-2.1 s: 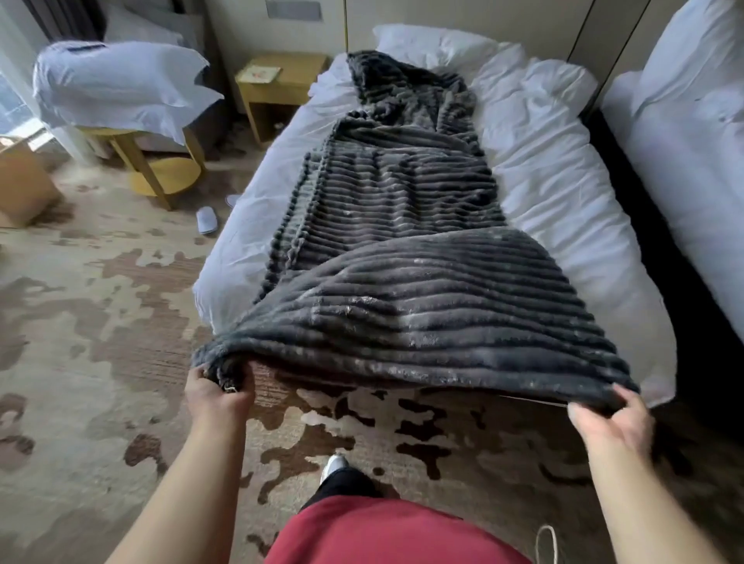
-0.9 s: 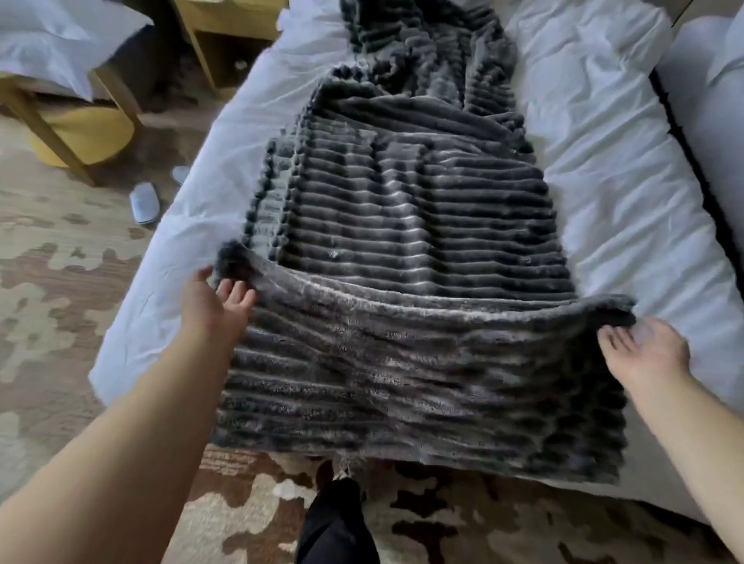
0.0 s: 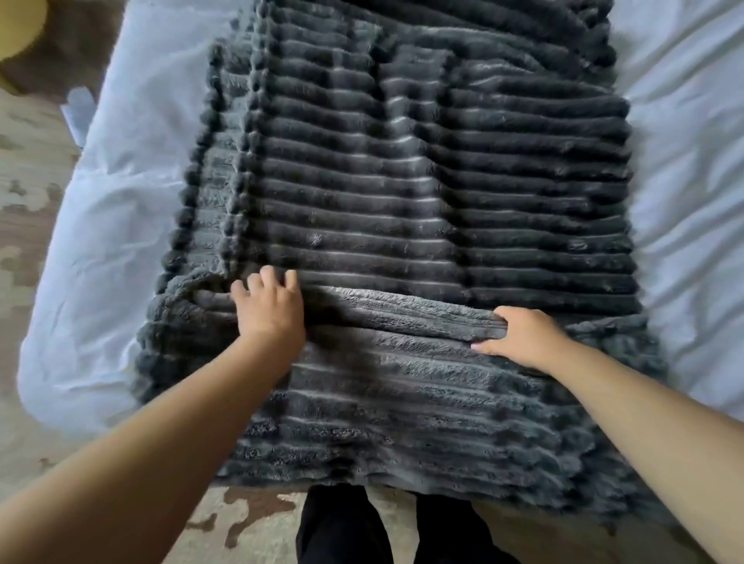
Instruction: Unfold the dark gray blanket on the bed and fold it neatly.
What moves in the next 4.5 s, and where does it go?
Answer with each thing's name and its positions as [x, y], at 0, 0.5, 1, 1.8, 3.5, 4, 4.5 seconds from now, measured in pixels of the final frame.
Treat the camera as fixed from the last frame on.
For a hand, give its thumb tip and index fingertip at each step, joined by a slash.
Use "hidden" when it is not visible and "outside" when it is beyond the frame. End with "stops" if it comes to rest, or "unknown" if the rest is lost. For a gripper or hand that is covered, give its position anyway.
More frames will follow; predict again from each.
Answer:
dark gray ribbed blanket: [407, 238] [415, 239] [458, 234] [428, 311] hidden hidden outside
left hand: [291, 315]/[287, 274] [499, 343]/[497, 299] [502, 348]/[495, 316] [277, 453]/[308, 438] outside unknown
right hand: [466, 345]/[492, 307] [587, 315]/[610, 302] [665, 408]/[672, 406] [536, 471]/[508, 467] outside unknown

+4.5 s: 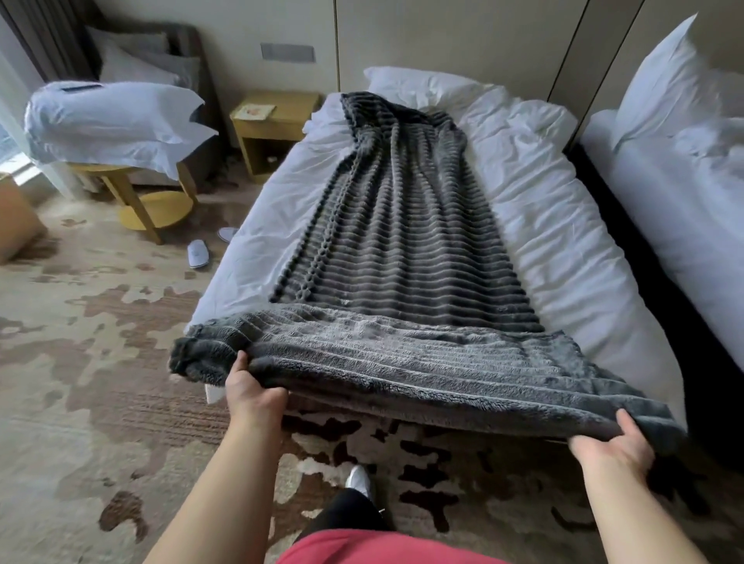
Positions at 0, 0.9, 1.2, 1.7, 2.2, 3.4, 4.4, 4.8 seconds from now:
dark gray ribbed blanket: [407, 291] [402, 206] [404, 211] [402, 220] [401, 236] [424, 108] [406, 277] [410, 287]
left hand: [251, 341]/[268, 334] [309, 212]/[305, 213] [332, 228]/[324, 237] [341, 265]/[334, 269] [326, 306]/[320, 331] [293, 123]/[301, 116] [267, 308]/[278, 303] unknown
right hand: [601, 405]/[602, 396] [555, 239]/[561, 245] [504, 244]/[506, 256] [484, 274]/[485, 285] [494, 334]/[493, 351] [593, 132]/[590, 138] [586, 354]/[573, 347] unknown

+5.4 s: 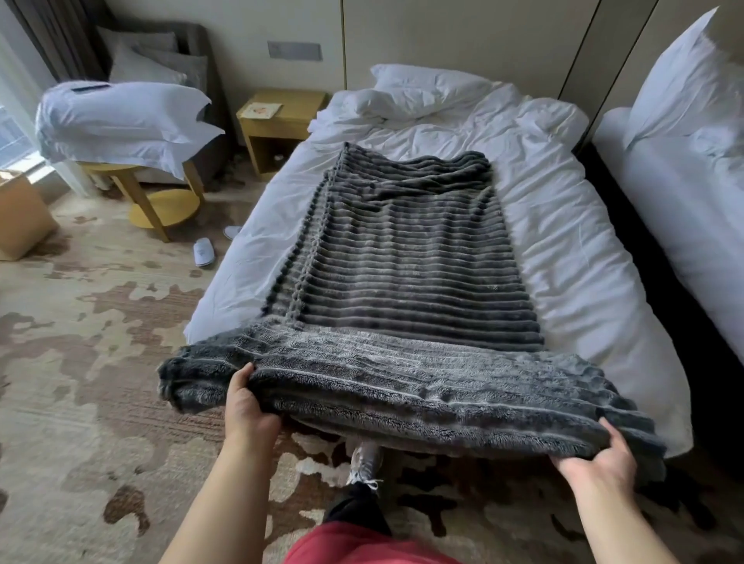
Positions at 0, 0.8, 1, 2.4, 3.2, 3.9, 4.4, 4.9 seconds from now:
dark gray ribbed blanket: [407, 314] [402, 240] [401, 242] [419, 239] [410, 255] [416, 181] [391, 284] [397, 257]
left hand: [259, 357]/[268, 355] [334, 274]/[321, 280] [338, 285]/[325, 285] [419, 306]/[405, 295] [311, 303]/[325, 309] [288, 198]/[298, 195] [261, 294]/[272, 291] [280, 251]/[291, 255]
right hand: [567, 399]/[566, 390] [474, 282]/[481, 297] [471, 295]/[478, 308] [512, 333]/[511, 331] [500, 333]/[491, 348] [556, 200]/[551, 197] [547, 338]/[544, 335] [545, 286]/[544, 290]

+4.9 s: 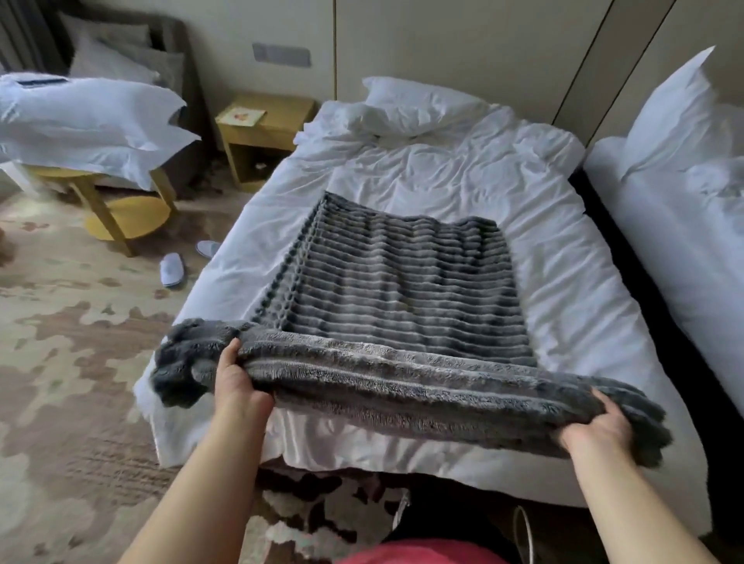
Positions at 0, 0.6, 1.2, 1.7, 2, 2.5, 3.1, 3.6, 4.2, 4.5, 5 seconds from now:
dark gray ribbed blanket: [401, 337] [405, 294] [389, 266] [352, 288] [359, 281] [396, 294] [407, 304] [403, 291] [399, 294] [405, 288] [416, 262]
left hand: [251, 328]/[266, 331] [325, 345]/[326, 349] [314, 295]/[312, 284] [283, 315]/[280, 302] [310, 308]/[311, 296] [340, 320]/[329, 305] [412, 349]/[411, 330] [389, 368]/[388, 347] [317, 346]/[328, 363] [325, 316]/[331, 315] [320, 283]/[324, 277]
right hand: [583, 382]/[579, 384] [461, 368]/[473, 369] [349, 302]/[351, 290] [314, 314]/[321, 299] [318, 311]/[324, 297] [394, 319]/[397, 303] [496, 342]/[503, 329] [490, 392]/[499, 382] [494, 392]/[493, 424] [517, 351]/[511, 353] [548, 310]/[545, 308]

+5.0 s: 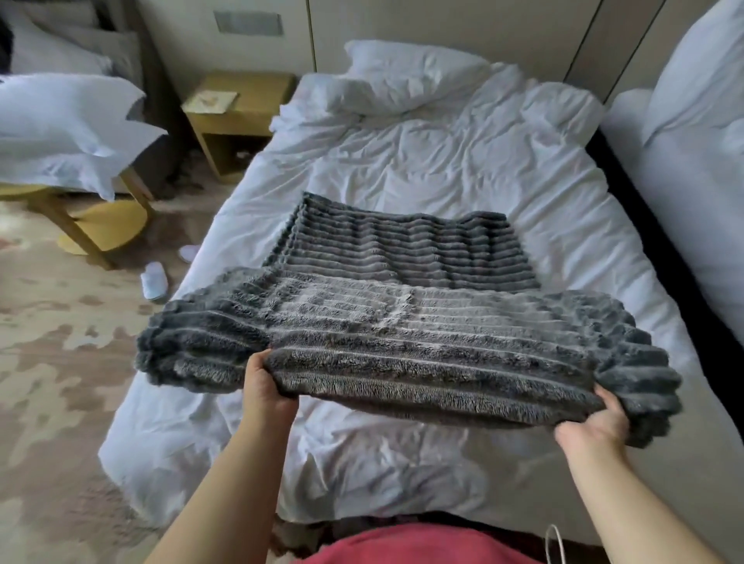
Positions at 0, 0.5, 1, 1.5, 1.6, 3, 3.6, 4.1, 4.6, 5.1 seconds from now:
dark gray ribbed blanket: [407, 314] [383, 400] [400, 324] [404, 306] [407, 304] [374, 299] [411, 316] [416, 314] [410, 321] [410, 308]
left hand: [285, 351]/[288, 343] [253, 437]/[257, 432] [306, 294]/[286, 289] [349, 327]/[348, 329] [340, 309]/[337, 306] [299, 282]/[293, 273] [408, 304]/[396, 287] [409, 316]/[396, 298] [410, 305]/[398, 293] [458, 281]/[463, 269]
right hand: [583, 372]/[578, 365] [576, 490]/[571, 481] [554, 321]/[546, 333] [480, 341]/[485, 350] [471, 329]/[477, 339] [338, 297]/[348, 285] [464, 296]/[468, 284] [460, 306]/[467, 299] [463, 297]/[467, 291] [508, 282]/[521, 261]

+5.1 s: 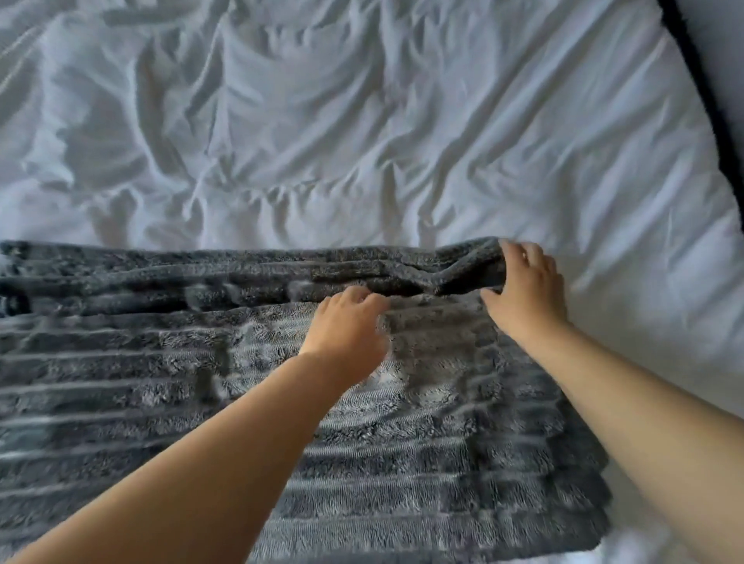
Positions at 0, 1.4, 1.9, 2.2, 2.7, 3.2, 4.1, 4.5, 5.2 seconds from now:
dark gray ribbed blanket: [291, 401] [284, 422] [231, 406] [179, 401] [197, 435] [202, 476] [220, 438] [232, 430] [292, 425]
left hand: [379, 324]/[390, 286] [191, 317]/[188, 312] [121, 322]/[146, 298] [55, 311]/[49, 306] outside/[5, 368] outside [51, 385]/[67, 335] [54, 381]/[73, 333] [349, 325]/[356, 286]
right hand: [478, 286]/[504, 237] [378, 340]/[387, 313] [214, 326]/[208, 325] [120, 320]/[120, 302] [230, 344]/[219, 326] [357, 380]/[341, 388] [172, 402]/[187, 350] [175, 392]/[186, 338] [472, 301]/[456, 247]

